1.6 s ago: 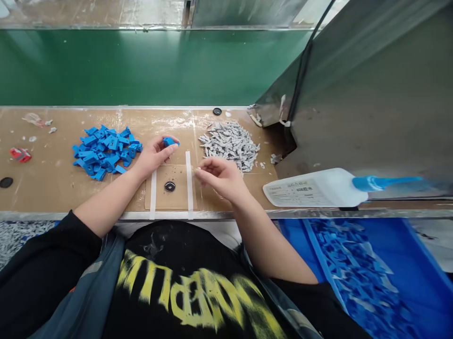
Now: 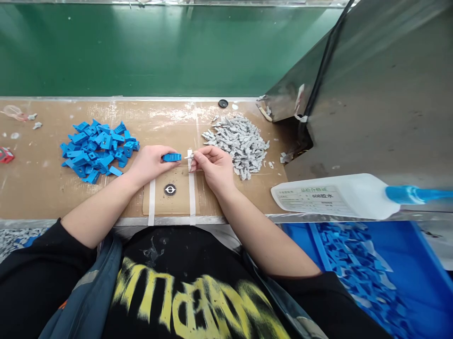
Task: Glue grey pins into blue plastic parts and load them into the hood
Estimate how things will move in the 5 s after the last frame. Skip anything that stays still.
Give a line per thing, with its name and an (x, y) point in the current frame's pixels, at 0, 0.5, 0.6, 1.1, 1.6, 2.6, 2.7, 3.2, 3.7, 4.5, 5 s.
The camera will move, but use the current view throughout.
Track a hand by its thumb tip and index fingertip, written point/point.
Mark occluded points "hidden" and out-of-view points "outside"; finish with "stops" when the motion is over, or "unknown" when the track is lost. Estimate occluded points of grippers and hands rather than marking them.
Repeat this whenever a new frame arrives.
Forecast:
blue plastic part: (171, 157) (174, 159) (175, 159) (174, 158) (175, 159) (171, 121) stops
grey pin: (190, 157) (188, 157) (187, 157) (185, 159) (184, 159) (177, 128) stops
blue plastic part: hidden hidden hidden hidden hidden (133, 146) (142, 144) (165, 143) (171, 151) (173, 159) (175, 155)
grey pin: hidden hidden hidden hidden hidden hidden (224, 174) (180, 168) (174, 186) (183, 162) (184, 157)
left hand: (179, 161)/(178, 159) (180, 162)/(177, 161) (182, 162)/(178, 162) (179, 164)/(178, 160) (181, 166)/(178, 161) (135, 152)/(134, 146) (146, 149)/(143, 143) (178, 147)/(169, 139) (175, 139)/(166, 155) (175, 141)/(162, 162) (176, 145)/(163, 162)
right hand: (193, 152)/(195, 156) (192, 149)/(194, 157) (190, 150)/(192, 158) (187, 160)/(183, 162) (187, 160)/(183, 163) (225, 172)/(220, 176) (221, 173)/(218, 176) (183, 169)/(173, 165) (180, 186)/(176, 184) (189, 163)/(183, 162) (184, 160)/(180, 159)

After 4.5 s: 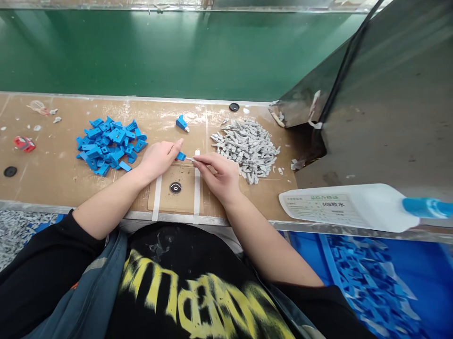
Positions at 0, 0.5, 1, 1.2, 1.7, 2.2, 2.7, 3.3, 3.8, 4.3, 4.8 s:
blue plastic part: (180, 156) (182, 153) (181, 154) (180, 152) (178, 127) stops
grey pin: (190, 159) (189, 156) (185, 156) (183, 153) (174, 134) stops
blue plastic part: hidden hidden hidden hidden hidden (137, 143) (187, 136) (186, 145) (190, 153) (190, 150) (185, 149)
grey pin: hidden hidden hidden hidden hidden (220, 157) (198, 173) (179, 186) (210, 153) (201, 151) (194, 155)
left hand: (184, 140)/(170, 160) (184, 144)/(171, 160) (181, 144)/(171, 159) (181, 142)/(170, 157) (168, 109)/(164, 104) (138, 150)/(134, 144) (187, 144)/(187, 131) (187, 153)/(188, 140) (191, 162)/(189, 149) (192, 159)/(188, 148) (183, 155)/(174, 153)
right hand: (196, 162)/(191, 161) (191, 158)/(188, 159) (189, 159)/(186, 163) (184, 157)/(185, 161) (222, 163)/(222, 162) (219, 160)/(220, 159) (202, 176)/(200, 176) (186, 189)/(180, 187) (217, 144)/(212, 157) (206, 148)/(198, 157) (196, 158)/(194, 164)

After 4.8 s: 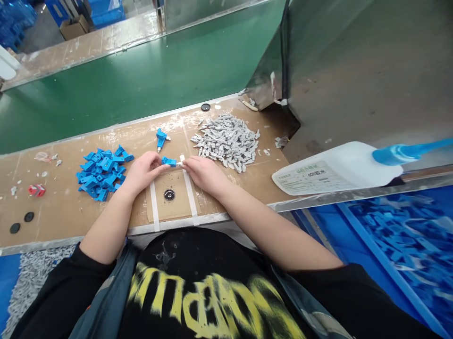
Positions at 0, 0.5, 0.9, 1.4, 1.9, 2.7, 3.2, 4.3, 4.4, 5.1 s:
blue plastic part: (169, 161) (171, 166) (171, 166) (164, 167) (158, 150) stops
grey pin: (180, 164) (181, 167) (180, 166) (172, 166) (164, 148) (164, 148) (164, 148) hidden hidden hidden
blue plastic part: hidden hidden hidden hidden (112, 156) (142, 173) (163, 166) (162, 173) (158, 178) (162, 175)
grey pin: hidden hidden hidden hidden (193, 159) (169, 194) (172, 168) (172, 172) stops
left hand: (169, 166)/(161, 167) (172, 172)/(161, 176) (173, 171)/(162, 175) (163, 171)/(159, 166) (123, 156)/(124, 154) (142, 177)/(148, 168) (170, 170)/(169, 162) (147, 150)/(163, 146) (137, 144)/(165, 142) (151, 141)/(171, 139)
right hand: (182, 166)/(183, 171) (180, 168)/(183, 175) (180, 168)/(183, 173) (181, 166)/(184, 164) (196, 162)/(197, 161) (176, 197)/(171, 196) (176, 167)/(176, 166) (172, 175)/(177, 178) (170, 177)/(176, 181) (171, 176)/(174, 180)

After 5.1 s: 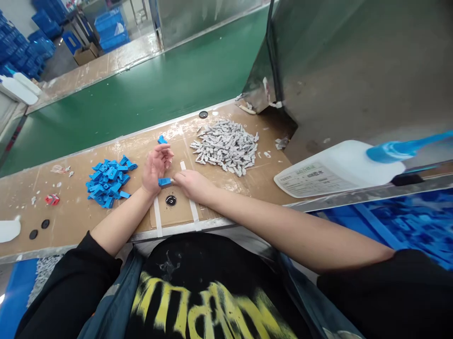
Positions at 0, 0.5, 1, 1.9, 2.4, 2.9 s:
blue plastic part: (164, 182) (160, 174) (158, 151) stops
grey pin: (173, 181) (168, 173) (165, 149) stops
blue plastic part: hidden hidden hidden (144, 169) (166, 174) (170, 174)
grey pin: hidden hidden hidden (171, 204) (174, 176) (173, 173)
left hand: (150, 151)/(169, 148) (164, 176)/(163, 172) (147, 152)/(146, 143) (144, 169)/(149, 167) (165, 165)/(168, 164) (168, 165)/(172, 164)
right hand: (172, 182)/(176, 186) (188, 167)/(190, 163) (198, 167)/(199, 166) (178, 201)/(170, 206) (178, 175)/(177, 173) (174, 174)/(172, 175)

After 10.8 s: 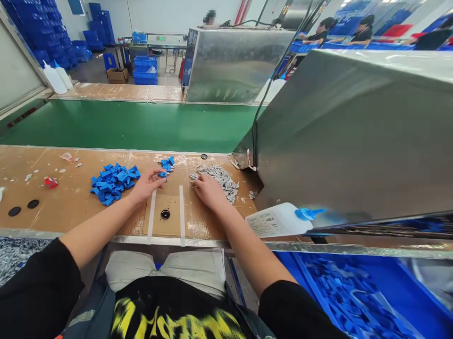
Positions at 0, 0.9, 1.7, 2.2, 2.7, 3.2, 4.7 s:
blue plastic part: (163, 174) (168, 172) (167, 173) (169, 175) (174, 183) (173, 183) (167, 177)
grey pin: hidden (188, 179) (175, 205) (169, 215) (186, 181) (182, 183) (172, 177)
left hand: (166, 181)/(165, 175) (173, 175)/(174, 175) (173, 174)/(172, 173) (175, 176)/(174, 176) (179, 187)/(178, 185) (178, 186)/(177, 184) (156, 177)/(155, 172)
right hand: (197, 187)/(195, 186) (187, 181)/(188, 181) (177, 206)/(174, 206) (173, 216)/(170, 219) (186, 174)/(191, 184) (182, 182)/(180, 185) (188, 185)/(189, 186)

